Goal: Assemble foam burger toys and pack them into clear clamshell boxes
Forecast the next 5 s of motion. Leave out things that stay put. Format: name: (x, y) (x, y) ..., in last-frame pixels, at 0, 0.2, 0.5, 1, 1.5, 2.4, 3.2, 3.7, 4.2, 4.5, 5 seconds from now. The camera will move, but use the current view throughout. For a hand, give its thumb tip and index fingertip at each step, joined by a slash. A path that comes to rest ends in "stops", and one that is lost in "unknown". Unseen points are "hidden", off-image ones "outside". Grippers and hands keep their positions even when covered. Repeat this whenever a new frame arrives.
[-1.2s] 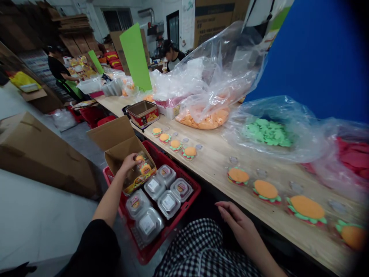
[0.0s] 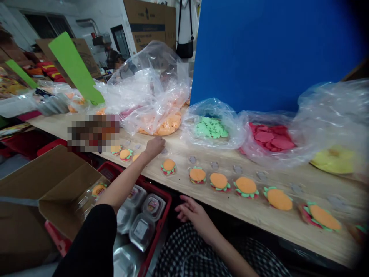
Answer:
foam burger in clear clamshell box: (168, 165) (167, 167) (169, 170) (168, 171) (168, 179) (225, 271) outside outside outside outside (224, 254)
left hand: (164, 146)/(163, 146) (159, 149)/(160, 149) (163, 154)/(166, 159) (166, 167)/(168, 163) (172, 182)/(171, 174) outside/(233, 260) outside outside outside outside (225, 256)/(224, 252)
right hand: (181, 204)/(179, 197) (173, 190)/(176, 180) (172, 185)/(172, 181) (173, 187)/(173, 179) (180, 200)/(177, 181) outside outside outside outside outside (251, 265)/(251, 265)

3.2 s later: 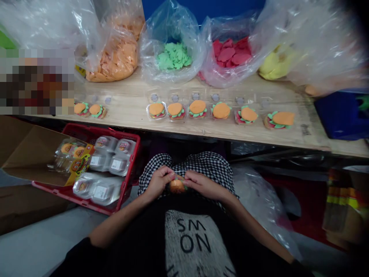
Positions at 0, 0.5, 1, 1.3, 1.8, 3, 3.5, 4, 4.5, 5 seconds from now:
foam burger in clear clamshell box: (177, 185) (181, 186) (184, 187) (172, 179) (176, 161) (181, 182) (180, 182) (180, 180) (182, 179) (185, 159)
left hand: (175, 174)/(174, 178) (181, 178)/(182, 181) (185, 177)/(183, 181) (169, 171)/(169, 171) (170, 158)/(173, 158) (175, 174)/(175, 177) (174, 176)/(175, 179) (181, 173)/(180, 176) (181, 178)/(180, 178) (189, 157)/(184, 141)
right hand: (184, 182)/(190, 187) (186, 187)/(190, 190) (185, 182)/(188, 187) (181, 174)/(186, 180) (185, 158)/(187, 159) (185, 177)/(189, 179) (182, 178)/(189, 182) (184, 179)/(189, 180) (184, 178)/(189, 181) (339, 116)/(330, 119)

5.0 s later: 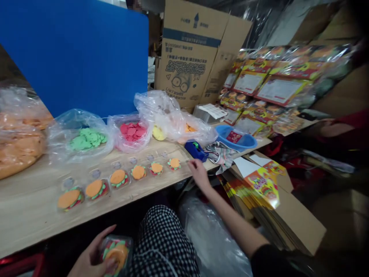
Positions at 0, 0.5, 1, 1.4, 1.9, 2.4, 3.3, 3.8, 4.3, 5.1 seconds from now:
foam burger in clear clamshell box: (116, 256) (118, 232) (116, 209) (112, 203) (110, 210) (107, 215) (102, 223) outside outside (115, 266)
left hand: (116, 254)/(113, 228) (118, 232)/(113, 220) (111, 209)/(111, 202) (111, 202)/(108, 198) (107, 211)/(105, 207) (102, 215)/(102, 212) (97, 228)/(95, 220) outside/(129, 270) outside (110, 261)/(116, 249)
right hand: (190, 164)/(189, 165) (201, 150)/(204, 152) (208, 157)/(210, 159) (187, 170)/(188, 170) (124, 211)/(132, 203) (122, 212)/(131, 202) (119, 221)/(123, 233) outside outside/(149, 276) (127, 235)/(131, 249)

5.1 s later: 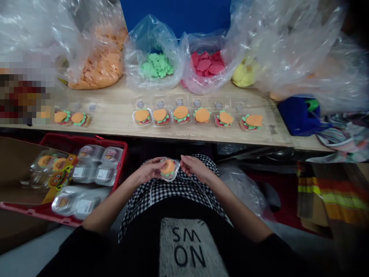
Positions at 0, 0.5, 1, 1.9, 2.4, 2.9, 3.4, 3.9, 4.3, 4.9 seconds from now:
foam burger in clear clamshell box: (168, 168) (166, 163) (162, 181) (152, 181) (153, 180) (149, 163) (123, 163) outside (27, 163) hidden
left hand: (166, 164)/(169, 160) (162, 165)/(161, 158) (158, 176)/(159, 173) (145, 173)/(145, 178) (149, 170)/(149, 173) (146, 159)/(147, 157) (117, 162)/(116, 157) (7, 168)/outside (30, 162)/(26, 157) (37, 126)/(40, 122)
right hand: (181, 156)/(181, 165) (170, 161)/(176, 164) (165, 180)/(169, 179) (158, 176)/(161, 178) (158, 171)/(163, 174) (156, 159)/(161, 165) (149, 163)/(149, 170) (139, 173)/(144, 175) (137, 170)/(144, 173) (132, 167)/(140, 169)

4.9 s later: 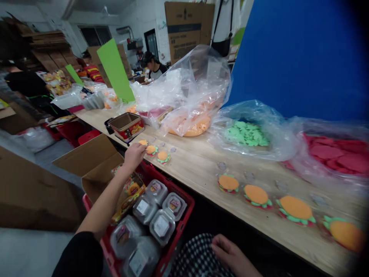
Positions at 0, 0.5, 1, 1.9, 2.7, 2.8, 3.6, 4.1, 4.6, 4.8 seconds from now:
foam burger in clear clamshell box: (163, 156) (165, 158) (189, 167) (191, 167) (231, 241) (234, 258) outside outside outside outside
left hand: (146, 151)/(147, 149) (178, 144)/(177, 144) (184, 146)/(181, 147) (196, 170)/(193, 160) (242, 236)/(239, 225) (240, 245)/(237, 242) outside outside outside outside
right hand: (211, 244)/(216, 251) (221, 240)/(225, 248) (199, 182)/(198, 176) (202, 179)/(204, 174) (264, 245)/(263, 255) (267, 266)/outside outside outside outside outside

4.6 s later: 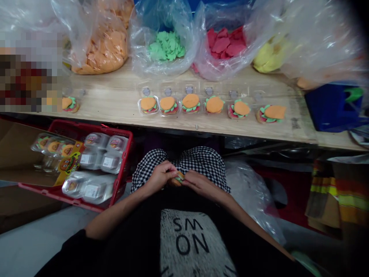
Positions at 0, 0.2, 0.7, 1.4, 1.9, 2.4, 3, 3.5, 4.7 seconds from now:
foam burger in clear clamshell box: (178, 179) (174, 178) (169, 174) (170, 174) (165, 176) (160, 175) (160, 173) (163, 157) (164, 179)
left hand: (178, 173)/(177, 176) (175, 172)/(172, 174) (172, 184)/(173, 170) (169, 179)/(166, 168) (162, 167)/(161, 169) (159, 170)/(160, 169) (160, 173)/(161, 167) (159, 153)/(162, 149) (163, 170)/(161, 173)
right hand: (183, 183)/(187, 188) (182, 178)/(187, 183) (175, 172)/(181, 178) (175, 169)/(180, 173) (168, 173)/(173, 174) (162, 171)/(167, 173) (161, 166)/(167, 169) (177, 146)/(176, 159) (162, 174)/(168, 177)

